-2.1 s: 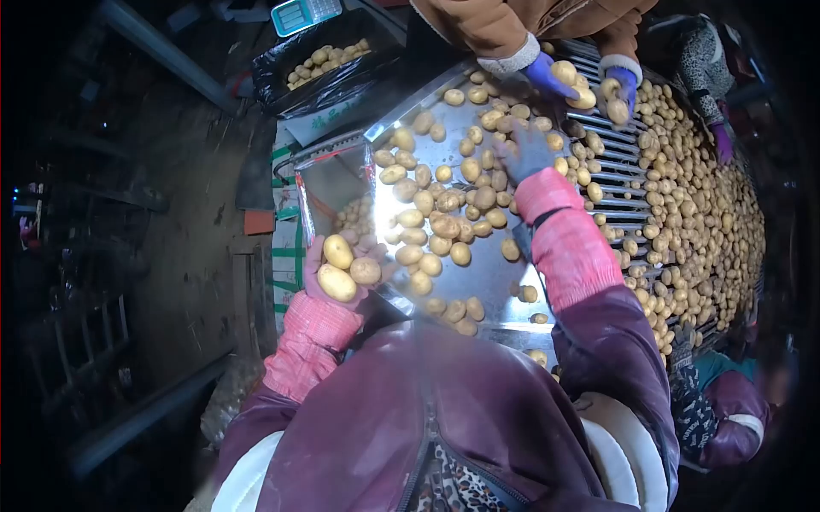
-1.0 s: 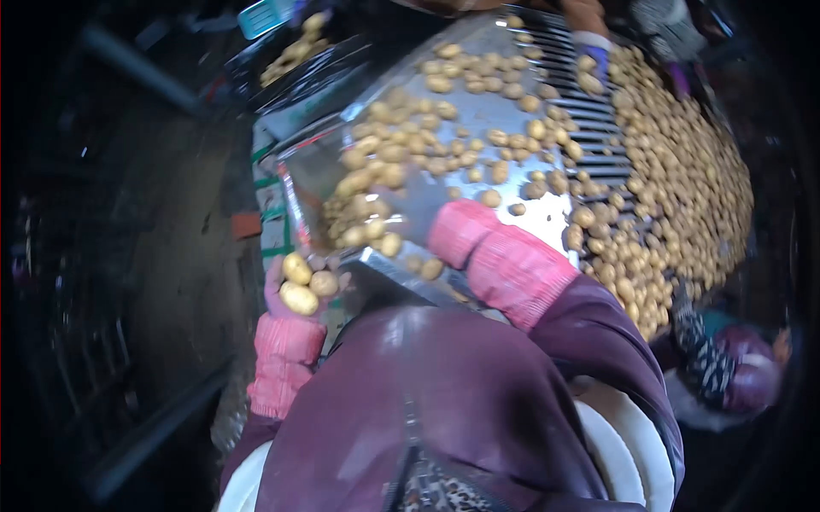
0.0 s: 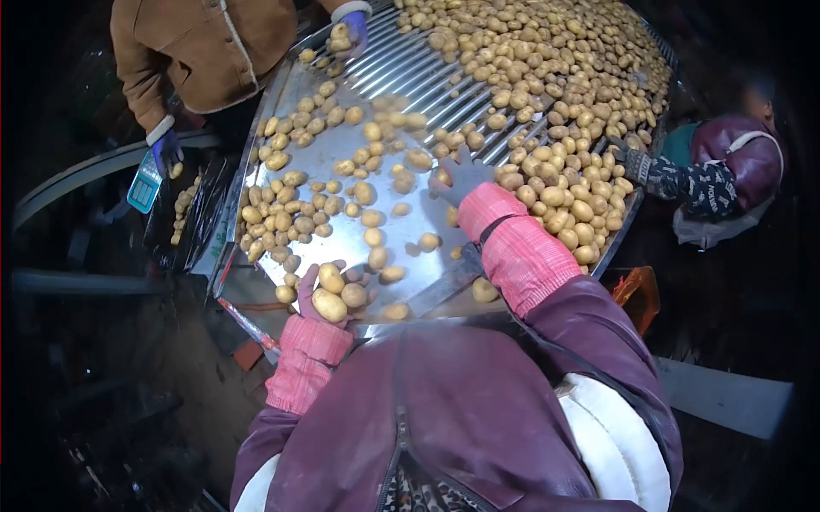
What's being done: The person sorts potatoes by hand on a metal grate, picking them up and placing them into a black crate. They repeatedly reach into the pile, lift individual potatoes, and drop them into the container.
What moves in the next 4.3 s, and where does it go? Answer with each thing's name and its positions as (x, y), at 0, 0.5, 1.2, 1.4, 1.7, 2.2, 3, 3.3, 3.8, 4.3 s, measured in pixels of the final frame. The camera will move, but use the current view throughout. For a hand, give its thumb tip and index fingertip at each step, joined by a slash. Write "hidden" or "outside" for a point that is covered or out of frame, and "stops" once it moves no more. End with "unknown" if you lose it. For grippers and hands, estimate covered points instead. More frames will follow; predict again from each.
handful of potatoes: (337, 294) (351, 272) (369, 289) (372, 288) (377, 288) (406, 319) (569, 424) (578, 466) hidden hidden
handful of potatoes: hidden hidden hidden hidden (502, 189) (528, 236) (576, 453) (557, 476) (573, 450) hidden
left hand: (314, 268)/(344, 264) (323, 246)/(364, 233) (341, 254)/(386, 249) (349, 251)/(387, 244) (350, 253)/(384, 250) (380, 285)/(425, 280) (589, 402)/(589, 416) (601, 451)/(591, 464) (581, 430)/(568, 438) (533, 373)/(533, 368)
right hand: (432, 189)/(443, 167) (373, 271)/(369, 230) (495, 214)/(508, 190) (507, 204)/(521, 186) (510, 200)/(508, 183) (533, 236)/(529, 211) (594, 450)/(586, 440) (564, 479)/(567, 471) (590, 450)/(585, 444) (605, 409)/(608, 401)

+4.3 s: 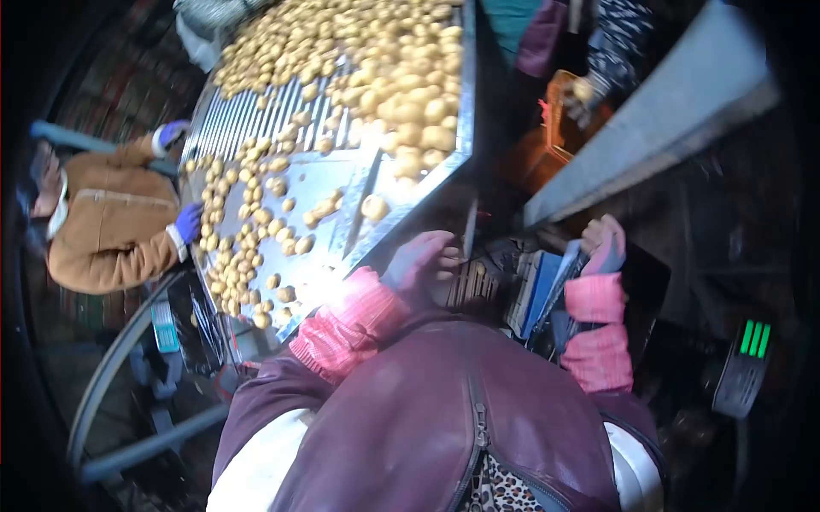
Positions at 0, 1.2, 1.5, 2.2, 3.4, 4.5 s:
handful of potatoes: hidden hidden hidden hidden (318, 159) (300, 222)
left hand: (439, 242)/(452, 239) (298, 257)/(291, 243) (285, 264)/(283, 255) (310, 250)/(315, 242) (299, 281)/(299, 267) (278, 217)/(295, 211)
right hand: (608, 228)/(604, 217) (301, 235)/(291, 222) (275, 216)/(281, 214) (423, 231)/(425, 228) (314, 167)/(311, 159) (309, 210)/(306, 185)

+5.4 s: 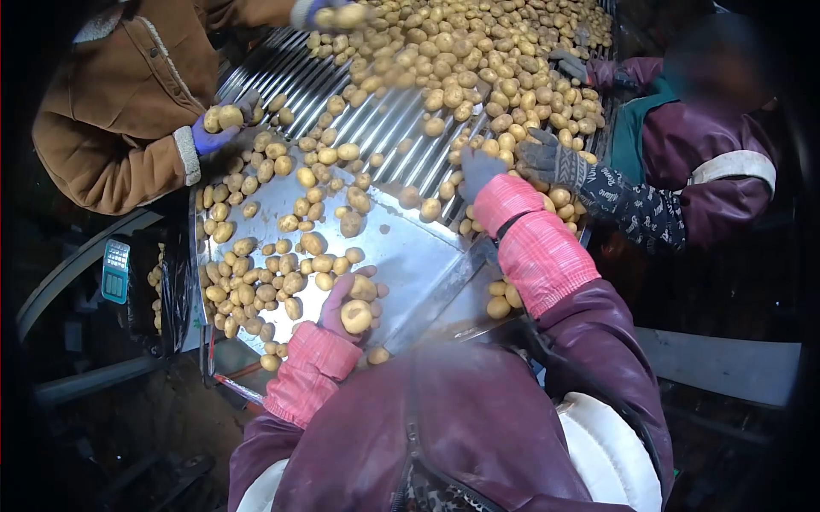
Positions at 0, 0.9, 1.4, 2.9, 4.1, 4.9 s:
handful of potatoes: (360, 305) (350, 293) (359, 281) (351, 284) (356, 289) (343, 293)
left hand: (346, 276)/(370, 272) (319, 256)/(361, 251) (325, 249)/(368, 238) (342, 256)/(369, 243) (328, 252)/(364, 250) (325, 254)/(354, 246)
right hand: (459, 181)/(460, 159) (472, 166)/(456, 135) (426, 204)/(413, 174) (367, 261)/(361, 245) (368, 201)/(368, 185) (435, 192)/(418, 172)

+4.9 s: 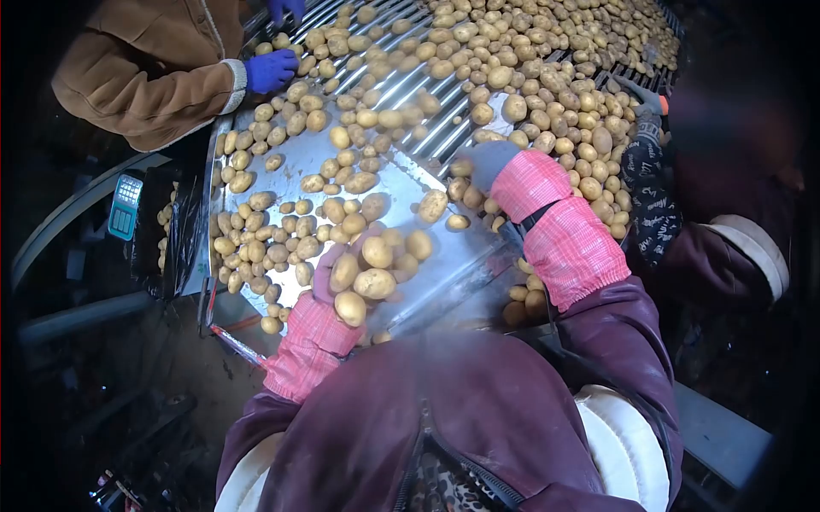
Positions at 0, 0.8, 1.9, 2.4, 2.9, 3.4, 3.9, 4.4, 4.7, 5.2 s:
handful of potatoes: (363, 278) (337, 304) (478, 378) (492, 399) (533, 428) (548, 441) stops
left hand: (350, 234)/(383, 228) (298, 287)/(339, 272) (506, 387)/(520, 398) (526, 399)/(526, 404) (577, 442)/(569, 441) (575, 437)/(574, 438) (476, 341)/(470, 342) (450, 348)/(440, 347) (454, 343)/(446, 348) (466, 351)/(463, 358)
right hand: (477, 180)/(463, 155) (438, 257)/(423, 232) (529, 405)/(510, 385) (539, 434)/(526, 415) (563, 461)/(566, 449) (556, 464)/(557, 460) (526, 449)/(528, 445) (496, 427)/(501, 422) (506, 429)/(517, 424) (573, 472)/(580, 463)

